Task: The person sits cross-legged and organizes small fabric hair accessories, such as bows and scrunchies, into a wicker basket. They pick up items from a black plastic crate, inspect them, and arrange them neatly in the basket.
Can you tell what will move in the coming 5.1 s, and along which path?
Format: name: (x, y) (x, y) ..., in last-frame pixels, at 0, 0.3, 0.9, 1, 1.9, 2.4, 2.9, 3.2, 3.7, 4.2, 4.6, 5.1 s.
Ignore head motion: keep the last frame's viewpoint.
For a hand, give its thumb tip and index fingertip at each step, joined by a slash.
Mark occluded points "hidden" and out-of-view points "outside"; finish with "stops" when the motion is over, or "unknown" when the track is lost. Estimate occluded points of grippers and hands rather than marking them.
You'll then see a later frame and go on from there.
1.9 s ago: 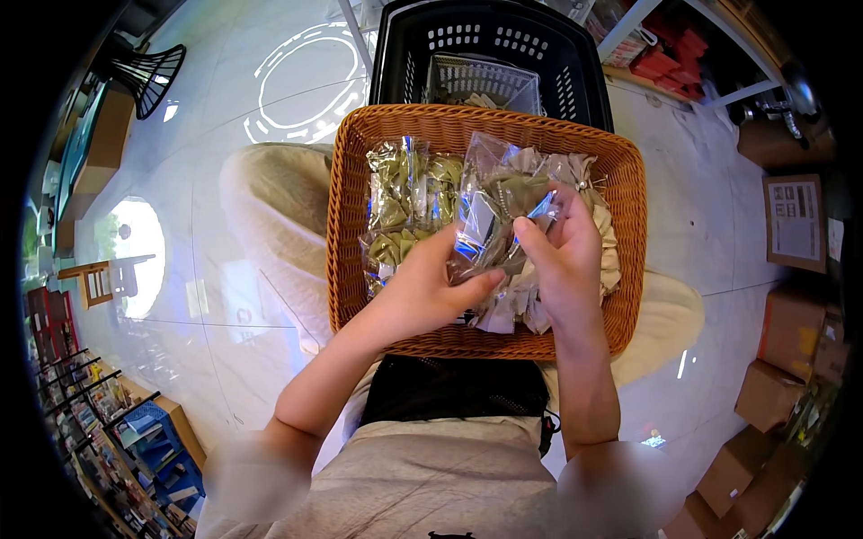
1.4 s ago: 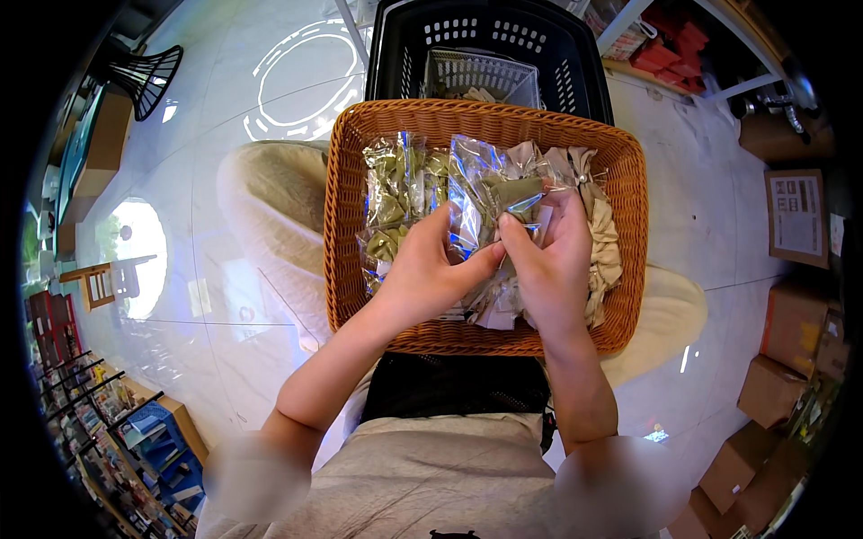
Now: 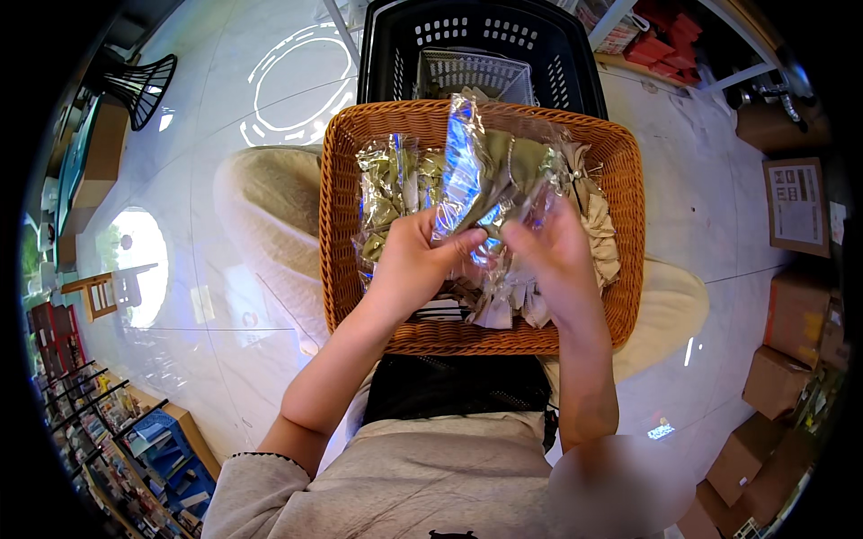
green bow in clear plastic bag: (499, 178) (498, 173) (490, 165) (479, 175) (436, 164) (438, 181) (449, 179) (460, 175) (452, 166) stops
taupe pearl bow on white card: hidden hidden hidden hidden (445, 268) (445, 268) (445, 268) (440, 263) (508, 207) (506, 182) (537, 179) (525, 169)
taupe pearl bow on white card: hidden hidden hidden hidden hidden hidden (522, 171) (522, 171) (522, 171) (549, 168) (612, 154) (600, 177)
left hand: (482, 235)/(483, 231) (466, 216)/(474, 241) (466, 232)/(450, 223) (462, 228)/(447, 222) (417, 192)/(419, 184) (410, 222)/(424, 200) (421, 212)/(444, 172) (423, 210)/(441, 169) (489, 217)/(520, 158) (445, 199)/(496, 152) (491, 197)/(535, 142) (506, 186)/(529, 148)
right hand: (511, 221)/(514, 186) (500, 232)/(496, 221) (507, 236)/(531, 171) (512, 236)/(528, 175) (462, 196)/(460, 190) (468, 205)/(450, 155) (465, 242)/(466, 215) (470, 260)/(463, 245) (521, 213)/(525, 203) (537, 194)/(549, 170) (617, 176)/(621, 166) (611, 206)/(620, 190)

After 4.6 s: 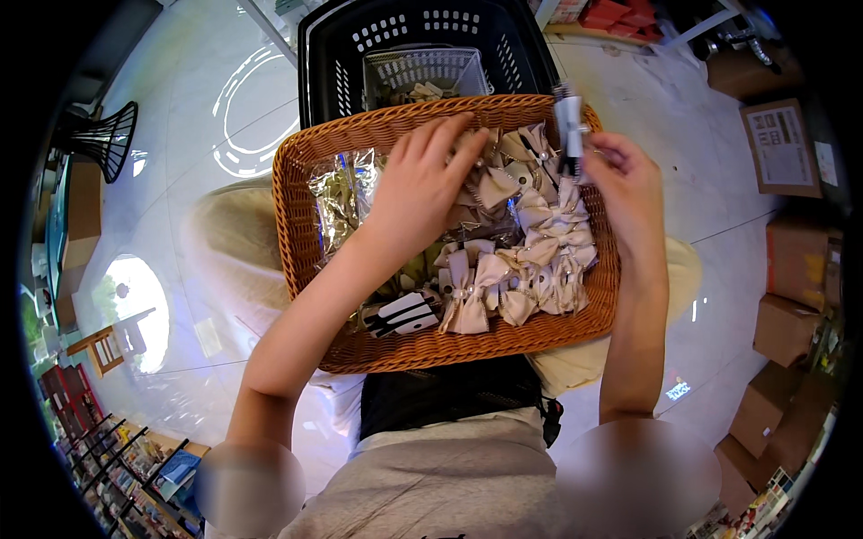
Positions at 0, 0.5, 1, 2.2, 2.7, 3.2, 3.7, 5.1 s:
taupe pearl bow on white card: (494, 172) (479, 163) (475, 161) (451, 163) (436, 167) stops
taupe pearl bow on white card: (569, 132) (558, 160) (478, 221) (486, 223) (484, 227) (489, 225) (480, 230) (480, 230)
green bow on white card with black clips: (402, 315) (402, 315) (415, 308) (422, 286) stops
left hand: (449, 199)/(483, 135) (462, 186)/(479, 142) (442, 287)/(445, 268) (442, 201)/(447, 157) (441, 246)/(452, 227) (473, 285)/(492, 259) (106, 310)/(57, 192) (423, 425)/(447, 416)
right hand: (578, 155)/(582, 143) (575, 190)/(582, 171) (510, 228)/(500, 216) (566, 201)/(570, 181) (517, 227)/(513, 212) (553, 243)/(551, 225) (736, 234)/(751, 194) (527, 385)/(525, 371)

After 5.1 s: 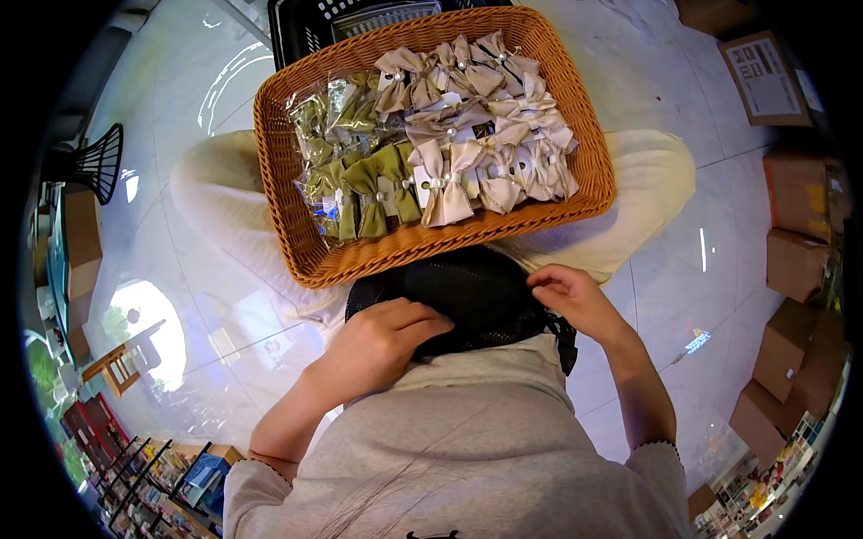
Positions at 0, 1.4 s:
left hand: (419, 342)/(443, 325) (409, 313)/(387, 276)
right hand: (531, 293)/(527, 281) (513, 325)/(528, 270)

